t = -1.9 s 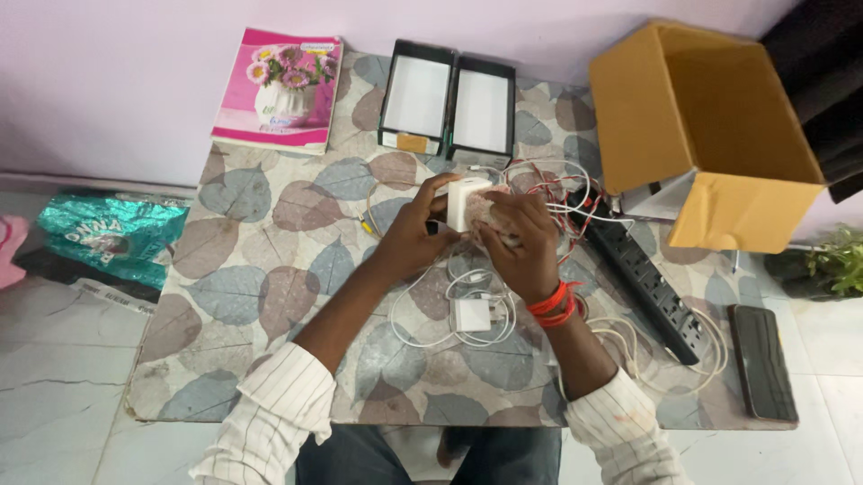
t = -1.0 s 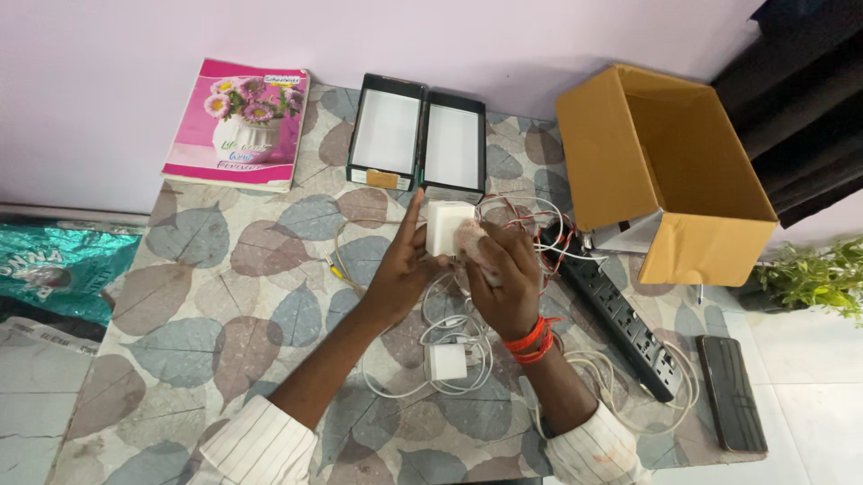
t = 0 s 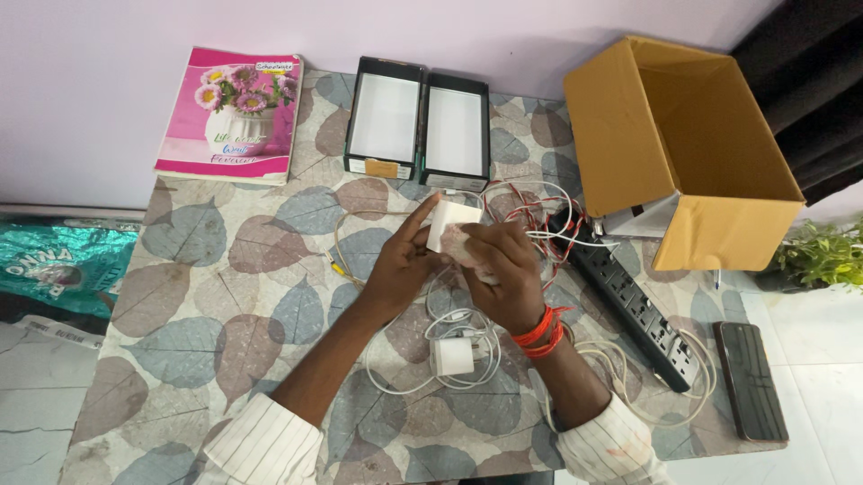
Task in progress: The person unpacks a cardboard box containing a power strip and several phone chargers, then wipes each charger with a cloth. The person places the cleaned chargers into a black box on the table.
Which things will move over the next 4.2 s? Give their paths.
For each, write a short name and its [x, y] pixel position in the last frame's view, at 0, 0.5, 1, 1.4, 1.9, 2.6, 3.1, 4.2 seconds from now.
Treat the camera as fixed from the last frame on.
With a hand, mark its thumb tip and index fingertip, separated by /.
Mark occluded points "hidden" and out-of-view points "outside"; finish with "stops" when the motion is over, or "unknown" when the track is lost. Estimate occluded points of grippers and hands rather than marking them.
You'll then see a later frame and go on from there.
pinkish cloth: [467, 251] [470, 248] [460, 258] [474, 244] [475, 241] [500, 226] [495, 230] [483, 243]
left hand: [449, 261]/[437, 194] [455, 268]/[444, 202] [447, 257]/[425, 200] [459, 277]/[445, 215] [454, 265]/[432, 204] [459, 266]/[437, 202] [464, 277]/[448, 201] [460, 277]/[461, 217]
right hand: [465, 261]/[469, 243] [468, 257]/[472, 245] [462, 268]/[463, 253] [469, 259]/[476, 243] [472, 253]/[478, 238] [496, 235]/[506, 218] [491, 239]/[500, 218] [468, 251]/[486, 238]

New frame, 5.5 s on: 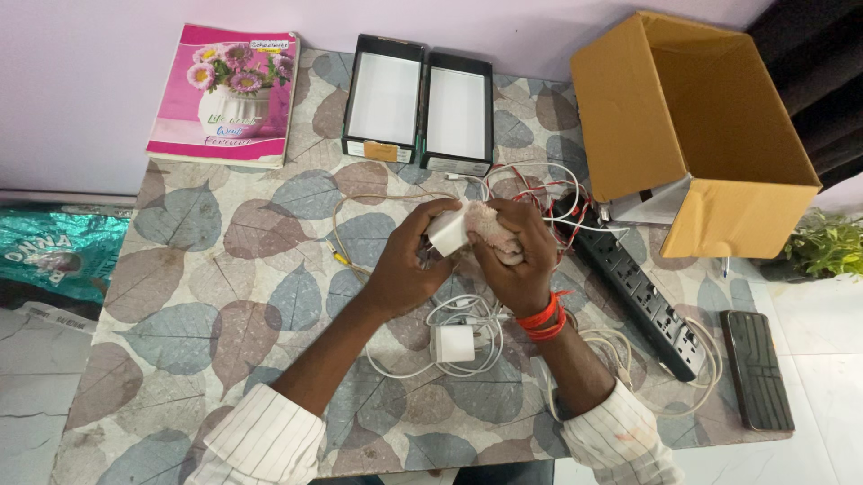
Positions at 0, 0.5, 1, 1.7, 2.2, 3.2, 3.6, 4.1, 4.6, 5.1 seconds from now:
large white charger: [452, 232] [438, 231] [435, 238] [439, 229] [436, 220] [446, 228] [451, 226] [447, 221] stops
left hand: [460, 262]/[461, 205] [436, 258]/[443, 209] [457, 262]/[454, 219] [457, 249]/[453, 200] [459, 256]/[427, 180] [460, 261]/[443, 202] [455, 258]/[451, 199] [454, 250]/[447, 189] [451, 242]/[447, 208] [449, 241]/[446, 206]
right hand: [472, 234]/[496, 220] [474, 232]/[491, 204] [471, 239]/[484, 219] [470, 241]/[492, 223] [467, 239]/[484, 219] [471, 235]/[488, 224] [481, 231]/[493, 217] [476, 239]/[486, 226] [476, 246]/[477, 224] [478, 241]/[480, 219]

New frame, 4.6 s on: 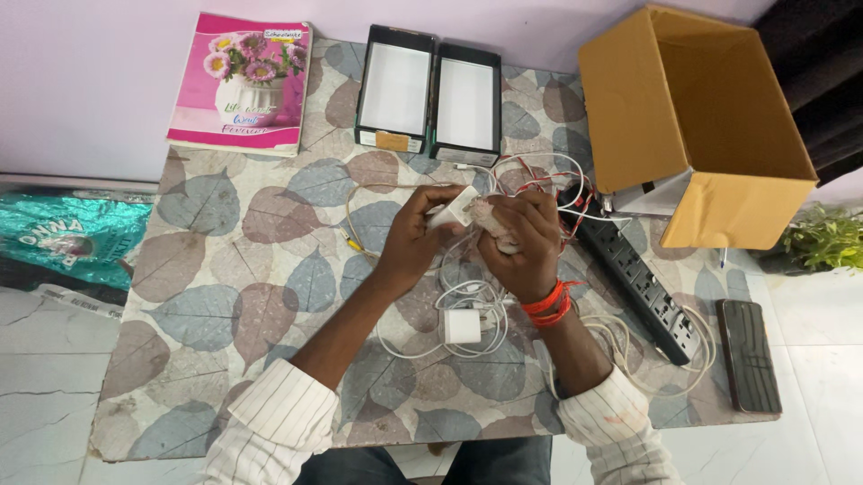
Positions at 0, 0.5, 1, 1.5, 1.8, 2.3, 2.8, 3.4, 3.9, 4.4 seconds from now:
left hand: [463, 227]/[460, 194] [461, 227]/[459, 193] [462, 230]/[463, 192] [454, 220]/[458, 188] [454, 224]/[456, 189] [458, 226]/[459, 186] [463, 235]/[462, 188] [461, 237]/[464, 192] [454, 244]/[468, 206] [463, 242]/[467, 199]
right hand: [488, 231]/[489, 210] [490, 227]/[492, 205] [491, 215]/[510, 217] [482, 229]/[492, 216] [482, 229]/[494, 217] [484, 229]/[494, 217] [481, 235]/[493, 226] [496, 233]/[504, 216] [483, 236]/[485, 222] [497, 229]/[508, 221]

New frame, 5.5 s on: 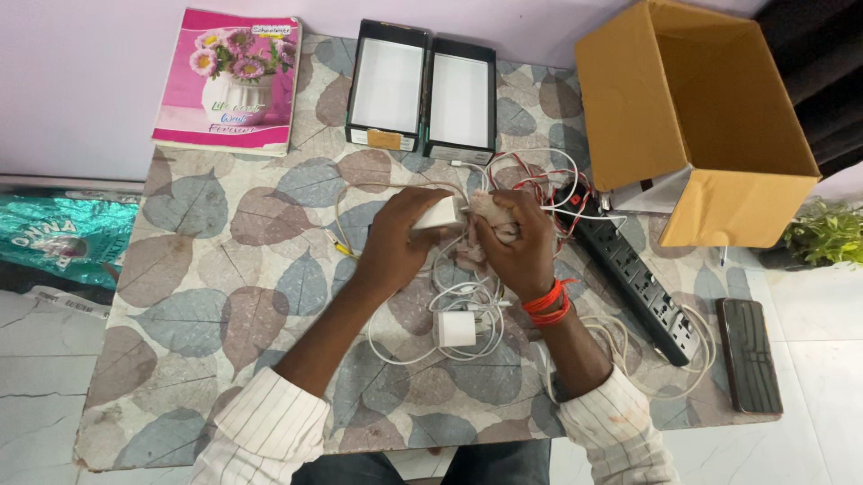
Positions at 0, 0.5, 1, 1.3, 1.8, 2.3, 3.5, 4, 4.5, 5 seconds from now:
large white charger: [437, 214] [441, 213] [445, 215] [444, 220] [449, 215] [457, 215] [447, 210] [445, 197] [453, 214] [454, 214]
pinkish cloth: [489, 221] [483, 224] [488, 233] [490, 231] [496, 232] [500, 227] [491, 233] [506, 215] [490, 211] [494, 214]
left hand: [442, 232]/[447, 192] [428, 230]/[446, 194] [437, 239]/[464, 222] [446, 232]/[436, 198] [434, 212]/[450, 188] [448, 241]/[445, 187] [444, 225]/[427, 178] [438, 228]/[430, 180] [450, 245]/[449, 196] [458, 245]/[447, 197]
right hand: [481, 220]/[496, 199] [478, 232]/[492, 218] [484, 232]/[496, 216] [484, 230]/[504, 224] [491, 228]/[513, 237] [500, 223]/[522, 226] [485, 228]/[511, 234] [508, 214]/[530, 225] [478, 224]/[488, 216] [486, 220]/[497, 209]

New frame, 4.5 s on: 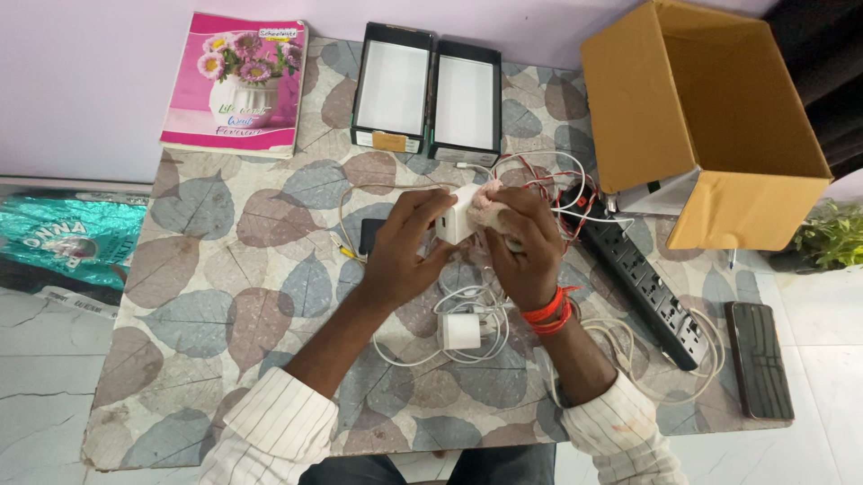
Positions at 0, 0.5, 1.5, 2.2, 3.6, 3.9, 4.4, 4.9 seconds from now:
large white charger: [457, 216] [458, 215] [454, 224] [449, 224] [454, 224] [432, 216] [427, 218] [452, 210]
pinkish cloth: [494, 213] [497, 215] [495, 216] [487, 231] [495, 225] [466, 242] [461, 254] [467, 250]
left hand: [454, 246]/[453, 198] [461, 246]/[451, 198] [463, 256]/[455, 199] [463, 255]/[431, 199] [453, 228]/[455, 187] [417, 204]/[431, 177] [402, 197]/[428, 192] [445, 224]/[455, 202]
right hand: [482, 225]/[492, 217] [490, 222]/[501, 210] [489, 227]/[504, 216] [480, 240]/[499, 235] [484, 231]/[510, 224] [463, 252]/[483, 243] [455, 264]/[474, 251] [467, 257]/[490, 248]

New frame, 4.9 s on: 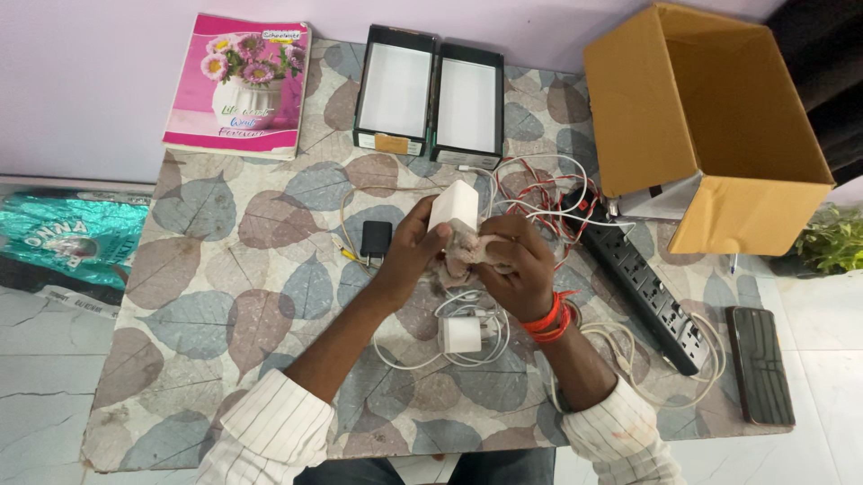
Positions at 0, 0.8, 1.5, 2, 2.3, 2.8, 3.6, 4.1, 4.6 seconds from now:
large white charger: [453, 212] [454, 230] [490, 119] [477, 103] [471, 112] stops
pinkish cloth: [468, 252] [464, 266] [478, 269] [480, 268] [478, 265] [465, 247] [524, 204] [519, 204] [516, 207]
left hand: [446, 226]/[456, 204] [429, 213]/[472, 222] [483, 273]/[490, 245] [486, 272]/[492, 249] [483, 268]/[492, 245] [434, 236]/[449, 180] [468, 277]/[472, 236] [500, 273]/[506, 242] [492, 266]/[493, 233]
right hand: [468, 259]/[491, 249] [457, 261]/[470, 251] [505, 101]/[511, 110] [484, 83]/[500, 94] [484, 84]/[493, 71] [476, 265]/[475, 233] [537, 230]/[532, 204] [505, 240]/[524, 201] [510, 246]/[521, 207]

